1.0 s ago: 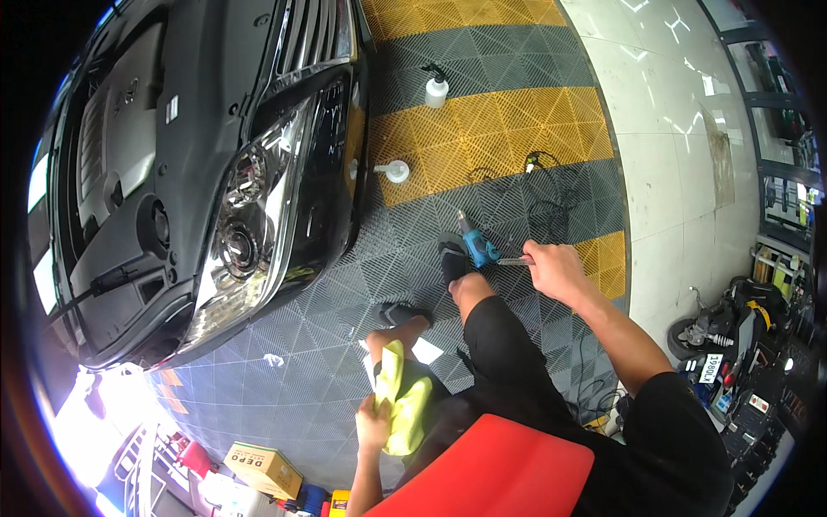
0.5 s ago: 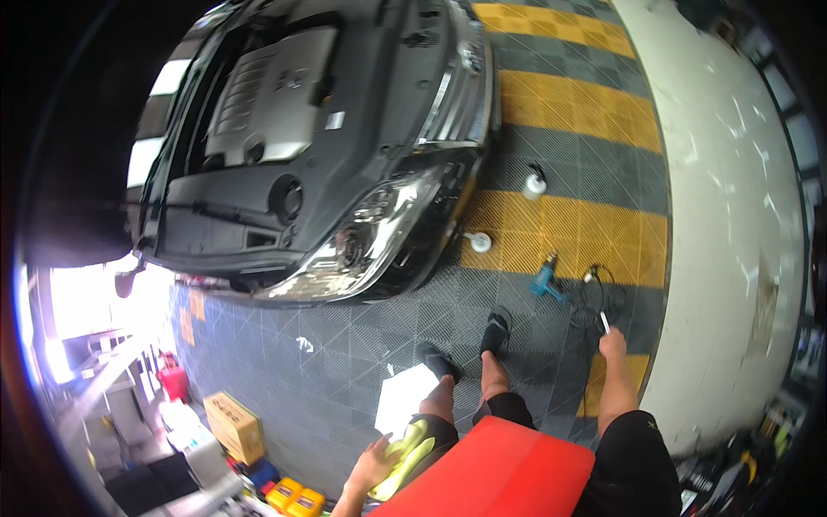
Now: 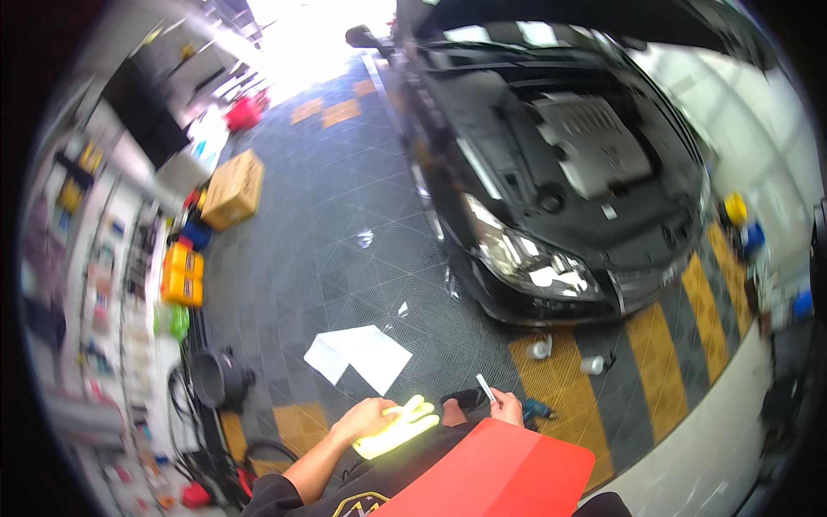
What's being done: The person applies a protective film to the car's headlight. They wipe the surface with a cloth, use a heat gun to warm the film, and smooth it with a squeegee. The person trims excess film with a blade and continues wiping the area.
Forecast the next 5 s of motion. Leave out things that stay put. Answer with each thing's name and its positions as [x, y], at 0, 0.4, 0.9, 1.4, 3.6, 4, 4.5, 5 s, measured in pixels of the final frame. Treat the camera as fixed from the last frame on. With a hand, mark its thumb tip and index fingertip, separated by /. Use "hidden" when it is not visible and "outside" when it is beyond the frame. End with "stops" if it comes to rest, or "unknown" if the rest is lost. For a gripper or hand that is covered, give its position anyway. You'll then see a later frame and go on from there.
yellow microfiber cloth: [398, 428] [366, 477] outside outside [71, 367] hidden hidden hidden
slim utility knife: [486, 388] [298, 413] hidden hidden hidden hidden hidden hidden
left hand: [398, 415]/[397, 410] [339, 482]/[332, 465] outside outside [73, 370]/[71, 371] [177, 401]/[179, 401] [197, 436]/[202, 435] [264, 431]/[264, 426]
right hand: [493, 404]/[492, 394] [316, 414]/[310, 410] [318, 445]/[317, 439] [291, 459]/[294, 455] [107, 334]/[108, 323] [105, 376]/[105, 375] [257, 489]/[259, 495] [294, 511]/[288, 514]

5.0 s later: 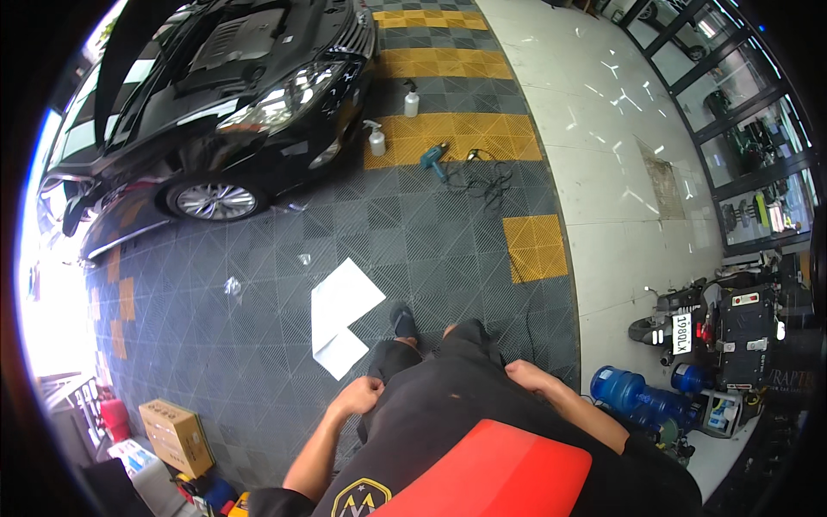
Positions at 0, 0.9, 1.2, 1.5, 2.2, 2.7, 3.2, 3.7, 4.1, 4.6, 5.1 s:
white spray bottle with grey trigger: [376, 141] [376, 141] [376, 141] [376, 141] [360, 180] [411, 343] [498, 423] outside outside outside hidden
white spray bottle with black trigger: [411, 102] [411, 102] [411, 102] [411, 102] [434, 146] hidden hidden hidden hidden [189, 513] outside
left hand: [386, 391]/[382, 395] [380, 218]/[377, 225] [395, 153]/[388, 166] [382, 128]/[376, 150] [374, 185]/[371, 189] [429, 332]/[427, 337] [488, 430]/[495, 422] outside outside outside unknown
right hand: [504, 375]/[509, 383] outside [462, 92]/[460, 91] [426, 108]/[430, 111] [452, 140]/[456, 145] [355, 98]/[354, 100] [258, 301]/[258, 303] [285, 393]/[284, 394] [245, 450]/[242, 443] outside/[179, 514] unknown

